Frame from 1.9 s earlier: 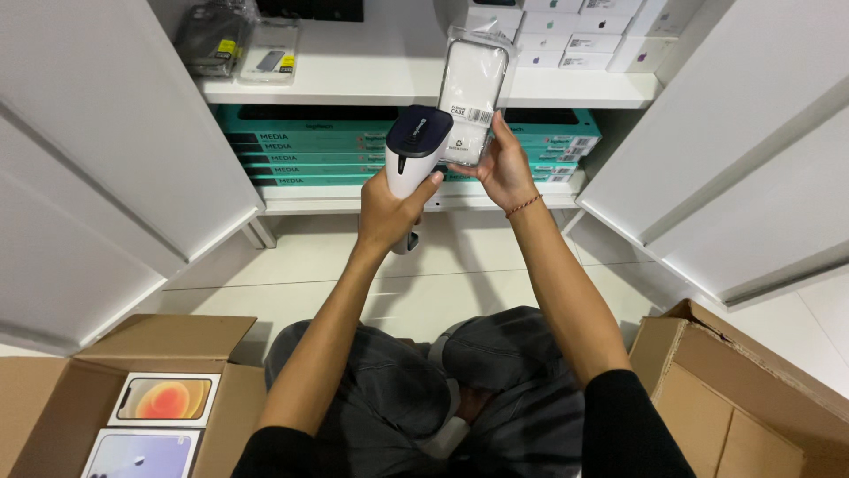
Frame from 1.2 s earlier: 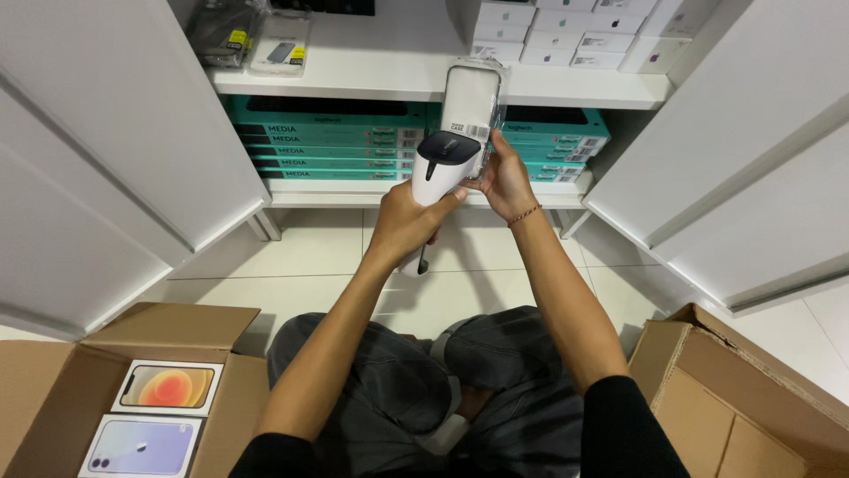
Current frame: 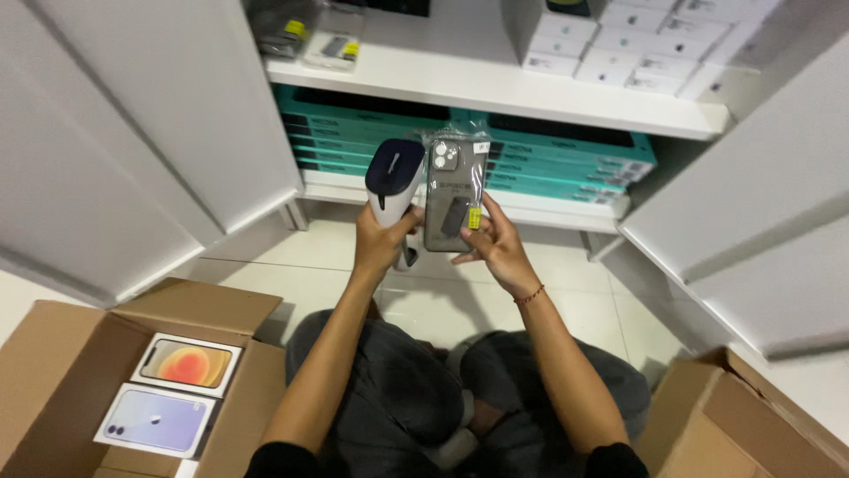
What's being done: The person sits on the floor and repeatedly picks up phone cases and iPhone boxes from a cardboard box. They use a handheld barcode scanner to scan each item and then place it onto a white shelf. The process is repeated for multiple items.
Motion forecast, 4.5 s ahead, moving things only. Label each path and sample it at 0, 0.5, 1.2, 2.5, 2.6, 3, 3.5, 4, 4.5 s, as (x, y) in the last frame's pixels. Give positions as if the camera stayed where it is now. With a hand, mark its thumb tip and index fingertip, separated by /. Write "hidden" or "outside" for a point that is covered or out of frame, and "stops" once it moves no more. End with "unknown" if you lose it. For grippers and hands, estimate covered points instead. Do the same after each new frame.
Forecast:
white and dark blue barcode scanner: (393, 189) (288, 131) (278, 126) (81, 419) (75, 464) outside outside outside outside
phone case in clear plastic bag: (455, 190) (368, 44) (332, 26) (330, 46) stops
left hand: (419, 213)/(405, 207) (318, 153)/(303, 154) (307, 146)/(293, 147) (129, 425)/(99, 429) (121, 464)/(101, 471) outside outside outside outside
right hand: (464, 233)/(478, 187) (379, 69)/(395, 48) (336, 54)/(344, 40) (164, 312)/(158, 312) (143, 358)/(132, 356) (207, 435)/(199, 428) outside outside outside

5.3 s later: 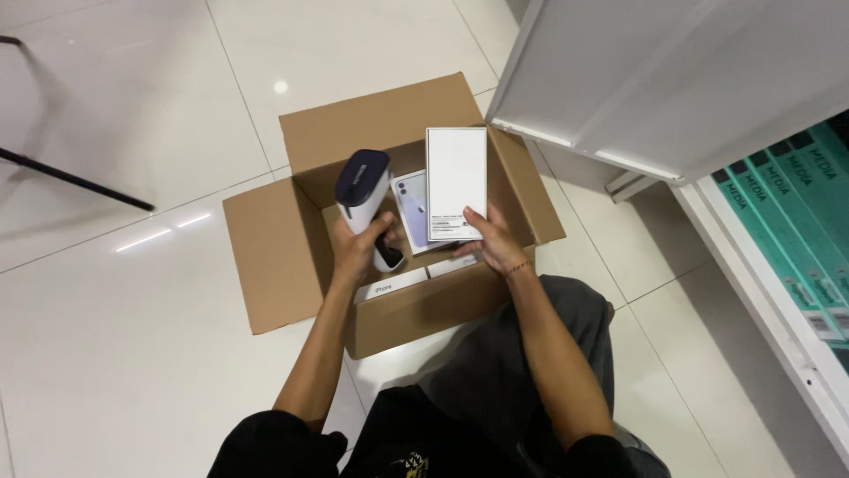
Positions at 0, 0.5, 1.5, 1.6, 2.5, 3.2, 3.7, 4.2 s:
white and dark blue barcode scanner: (362, 195) (428, 178) outside outside outside outside outside outside
white iPhone box with orange screen picture: (456, 183) (495, 185) outside outside outside outside outside outside
left hand: (391, 212)/(382, 211) (454, 205)/(440, 194) outside outside/(845, 414) outside/(841, 385) outside outside outside
right hand: (463, 209)/(466, 197) (499, 201)/(497, 187) outside outside outside outside outside outside

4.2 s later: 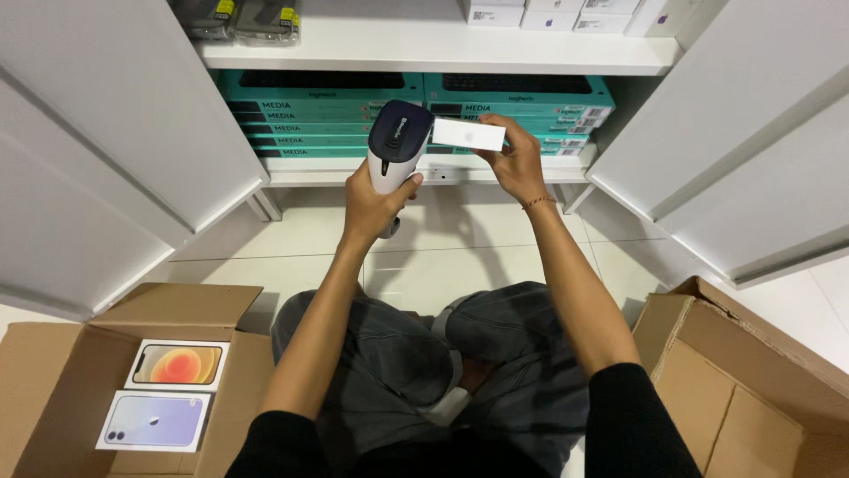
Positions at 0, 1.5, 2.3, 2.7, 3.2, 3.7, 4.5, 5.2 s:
white and dark blue barcode scanner: (395, 151) (376, 109) (424, 148) (430, 164) (369, 166) (347, 167) (407, 94) (411, 63)
white iPhone box with orange screen picture: (468, 134) (467, 101) (474, 70) (475, 75) (467, 140) (434, 146) (510, 49) outside
left hand: (416, 179)/(401, 173) (409, 140)/(386, 131) (444, 175)/(425, 197) (449, 188)/(430, 212) (390, 170)/(390, 173) (386, 180)/(373, 180) (439, 119)/(418, 122) (438, 82)/(428, 84)
right hand: (472, 147)/(482, 121) (481, 146)/(481, 126) (492, 88)/(483, 79) (496, 88)/(485, 85) (483, 142)/(489, 135) (456, 197)/(488, 131) (523, 78)/(550, 53) outside

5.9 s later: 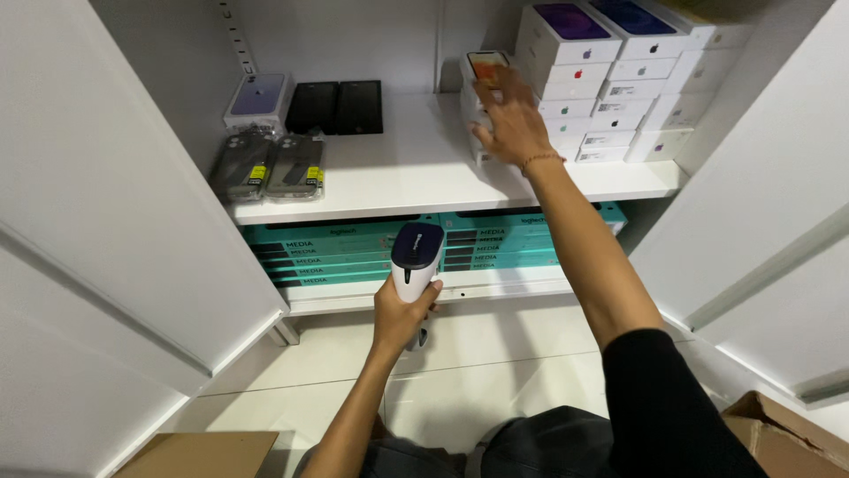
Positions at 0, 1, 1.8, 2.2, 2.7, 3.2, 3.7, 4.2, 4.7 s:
white and dark blue barcode scanner: (415, 266) (416, 272) (411, 274) (402, 283) outside outside outside outside outside
left hand: (439, 284)/(425, 282) (439, 294)/(426, 292) (435, 297)/(423, 292) (429, 301)/(415, 300) outside outside outside outside outside
right hand: (469, 126)/(469, 83) (474, 125)/(475, 109) (474, 118)/(469, 99) (444, 218)/(462, 182) (293, 314)/(320, 317) outside outside outside outside

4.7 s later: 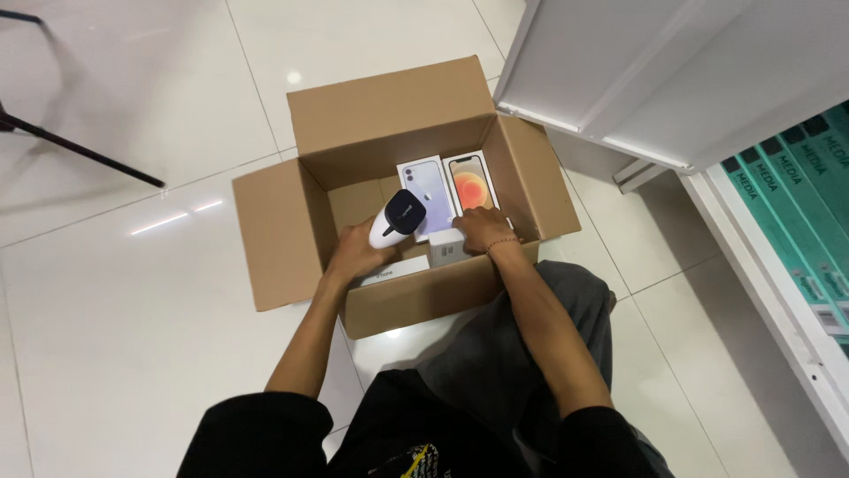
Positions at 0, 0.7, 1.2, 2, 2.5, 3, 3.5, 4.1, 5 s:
white and dark blue barcode scanner: (395, 220) (393, 215) (491, 182) outside outside outside outside outside outside
white iPhone box with purple screen picture: (458, 244) (465, 195) (604, 230) outside outside outside outside outside outside
left hand: (394, 251)/(387, 231) (404, 242)/(391, 226) (511, 217)/(499, 205) outside outside outside outside outside outside
right hand: (469, 244)/(458, 229) (481, 186)/(481, 173) (612, 233)/(615, 214) outside outside outside outside outside outside

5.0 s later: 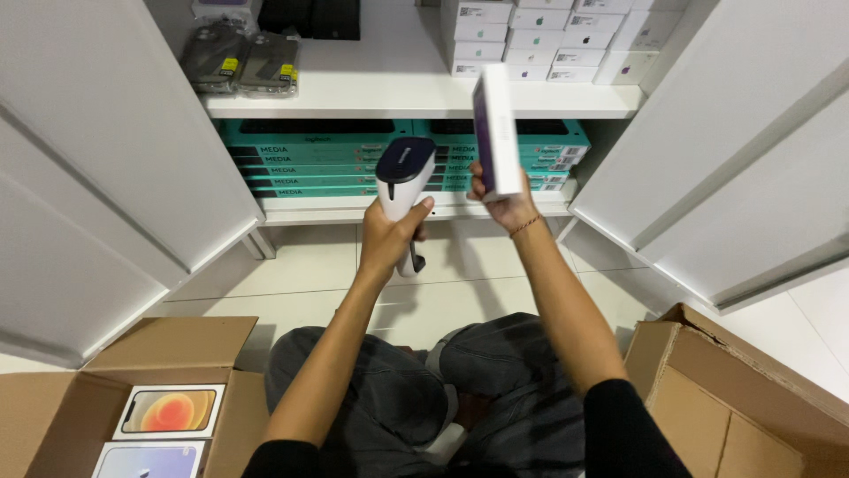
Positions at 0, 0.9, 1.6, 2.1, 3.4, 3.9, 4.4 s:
white and dark blue barcode scanner: (402, 182) (394, 137) (386, 136) (391, 107) (364, 151) (133, 337) outside
white iPhone box with purple screen picture: (496, 131) (451, 183) (451, 167) (485, 2) outside hidden hidden
left hand: (432, 202)/(416, 211) (431, 166)/(408, 158) (427, 157)/(404, 156) (419, 132)/(403, 145) (391, 174)/(376, 181) (185, 345)/(163, 361) outside
right hand: (504, 153)/(476, 155) (460, 206)/(458, 174) (420, 238)/(466, 171) (457, 77)/(501, 14) outside (271, 186)/(269, 165) (59, 449)/(41, 434)

